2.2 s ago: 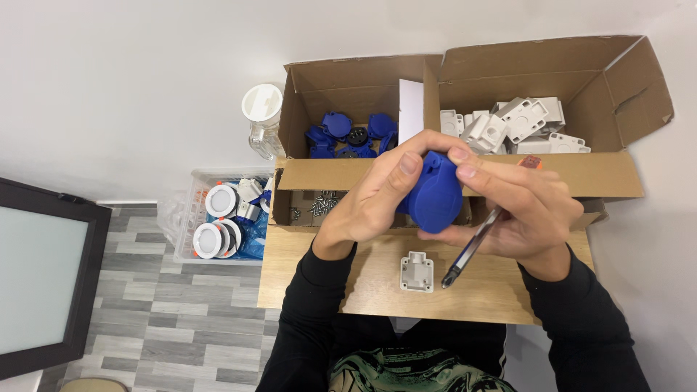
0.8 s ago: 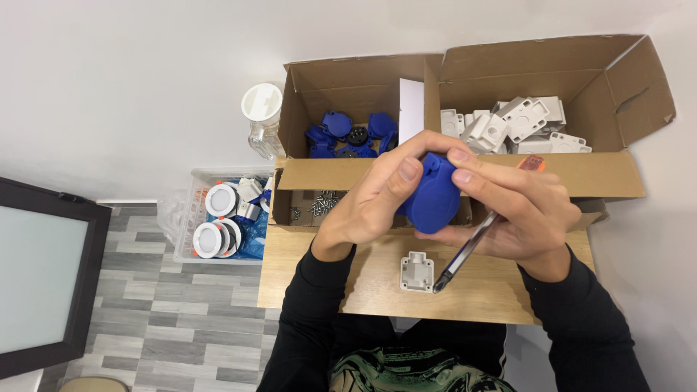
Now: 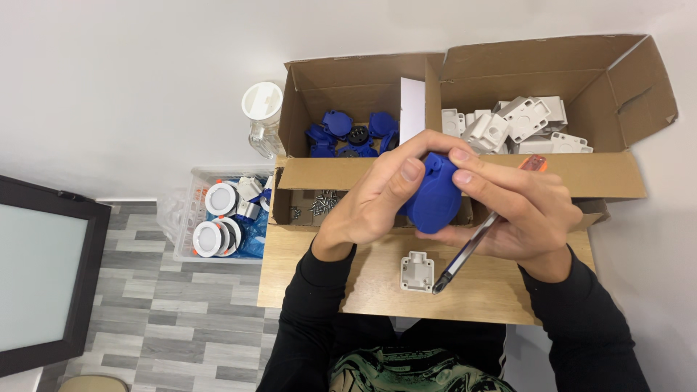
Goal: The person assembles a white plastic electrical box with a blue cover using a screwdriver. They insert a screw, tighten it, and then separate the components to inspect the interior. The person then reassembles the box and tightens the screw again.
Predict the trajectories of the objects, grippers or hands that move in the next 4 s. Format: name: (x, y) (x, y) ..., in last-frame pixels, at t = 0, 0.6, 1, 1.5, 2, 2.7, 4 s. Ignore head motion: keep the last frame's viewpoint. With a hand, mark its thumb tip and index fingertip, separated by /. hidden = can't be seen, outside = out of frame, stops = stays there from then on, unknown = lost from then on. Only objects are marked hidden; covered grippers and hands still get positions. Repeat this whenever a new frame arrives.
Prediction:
blue socket cover: (432, 193) (433, 193) (432, 193) (432, 193) (432, 193) (432, 186) (403, 155)
orange-handled screwdriver: (488, 223) (487, 223) (487, 223) (486, 223) (486, 224) (485, 220) (504, 223)
left hand: (417, 167)/(470, 158) (417, 167)/(469, 161) (416, 167)/(469, 160) (416, 166)/(469, 161) (416, 166)/(469, 161) (423, 182)/(458, 135) (434, 176)/(407, 116)
right hand: (422, 221)/(462, 176) (421, 220)/(463, 175) (421, 219)/(463, 176) (421, 219)/(462, 175) (421, 219)/(462, 176) (427, 205)/(461, 170) (466, 199)/(487, 160)

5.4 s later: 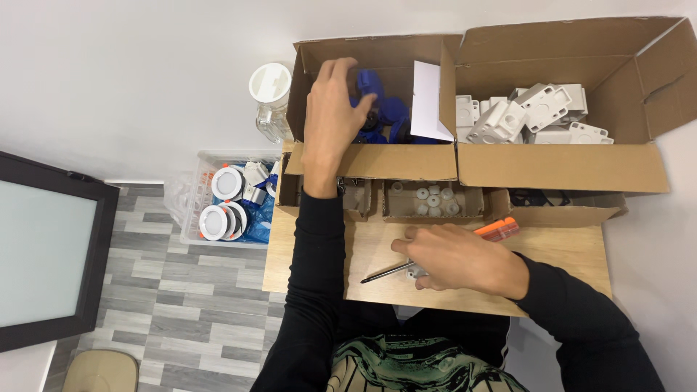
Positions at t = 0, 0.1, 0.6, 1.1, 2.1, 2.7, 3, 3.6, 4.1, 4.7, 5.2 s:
blue socket cover: (368, 87) (373, 101) stops
white plastic electrical box: (416, 270) (416, 270) (412, 269) (450, 186) (509, 190) (502, 191) (498, 191) (498, 182) (504, 178) stops
orange-handled screwdriver: (441, 252) (441, 252) (442, 250) (502, 218) (538, 231) (539, 231) (538, 230) (551, 231) (552, 229) (554, 224) (553, 222)
left hand: (372, 97)/(355, 65) (371, 88)/(354, 58) (381, 84)/(365, 55) (422, 149)/(430, 105) (454, 220)/(486, 132) (449, 218)/(483, 132) (448, 218)/(482, 131) (453, 206)/(479, 121) (456, 202)/(479, 118) (453, 202)/(477, 117) (460, 215)/(475, 108)
right hand: (421, 286)/(405, 253) (424, 285)/(407, 253) (429, 283)/(414, 252) (465, 241)/(460, 174) (479, 233)/(526, 157) (485, 222)/(518, 159) (488, 214)/(516, 160) (485, 217)/(536, 149) (486, 211)/(539, 146) (482, 210)/(540, 140) (484, 210)/(540, 139)

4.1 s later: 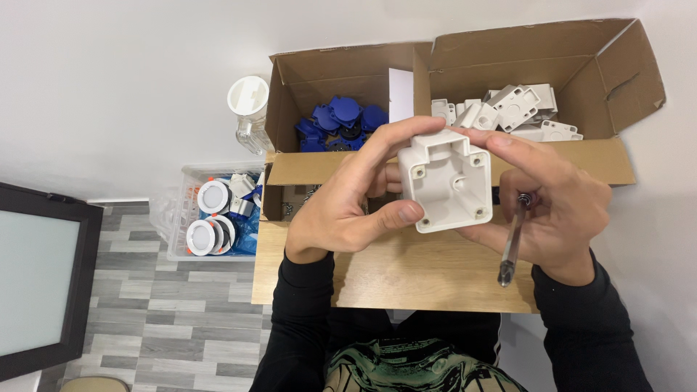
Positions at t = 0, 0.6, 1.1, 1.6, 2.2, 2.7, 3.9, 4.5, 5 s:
left hand: (421, 205)/(440, 123) (418, 206)/(438, 122) (425, 217)/(435, 114) (428, 221)/(438, 115) (429, 225)/(436, 117) (422, 218)/(437, 117) (439, 214)/(430, 133) (434, 211)/(414, 131) (430, 204)/(408, 141)
right hand: (455, 212)/(498, 147) (452, 211)/(499, 142) (454, 211)/(499, 140) (452, 203)/(489, 144) (447, 202)/(482, 147) (444, 202)/(480, 147) (443, 228)/(487, 152) (442, 219)/(486, 150) (445, 206)/(493, 143)

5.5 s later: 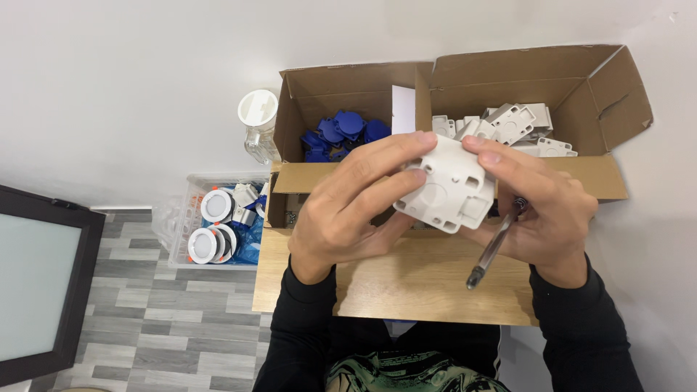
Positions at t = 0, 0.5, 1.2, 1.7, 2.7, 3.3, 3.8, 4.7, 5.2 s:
white plastic electrical box: (444, 185) (439, 196) (439, 199) (439, 200) (443, 200) stops
orange-handled screwdriver: (506, 225) (505, 232) (506, 234) (507, 235) (509, 236) stops
left hand: (425, 196)/(421, 173) (393, 192)/(409, 188) (392, 195)/(409, 192) (399, 199)/(407, 195) (402, 201)/(416, 193) (403, 202)/(414, 194) (399, 199)/(413, 194) (404, 203)/(417, 193) (404, 202)/(416, 197)
right hand: (449, 214)/(482, 159) (452, 206)/(477, 174) (453, 209)/(477, 179) (451, 212)/(477, 181) (458, 208)/(476, 181) (455, 209)/(477, 182) stops

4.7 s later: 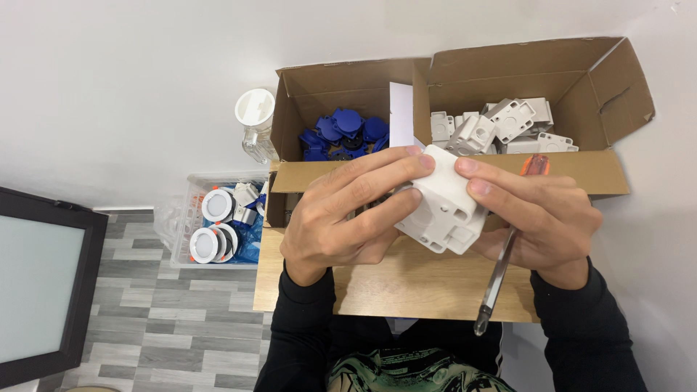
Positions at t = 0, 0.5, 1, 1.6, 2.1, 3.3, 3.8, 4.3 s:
right hand: (458, 206)/(475, 184) (460, 208)/(475, 186) (459, 208)/(475, 184) (458, 207)/(474, 185) (457, 205)/(475, 185) (459, 203)/(476, 183) (446, 211)/(474, 180) (439, 217)/(474, 185)

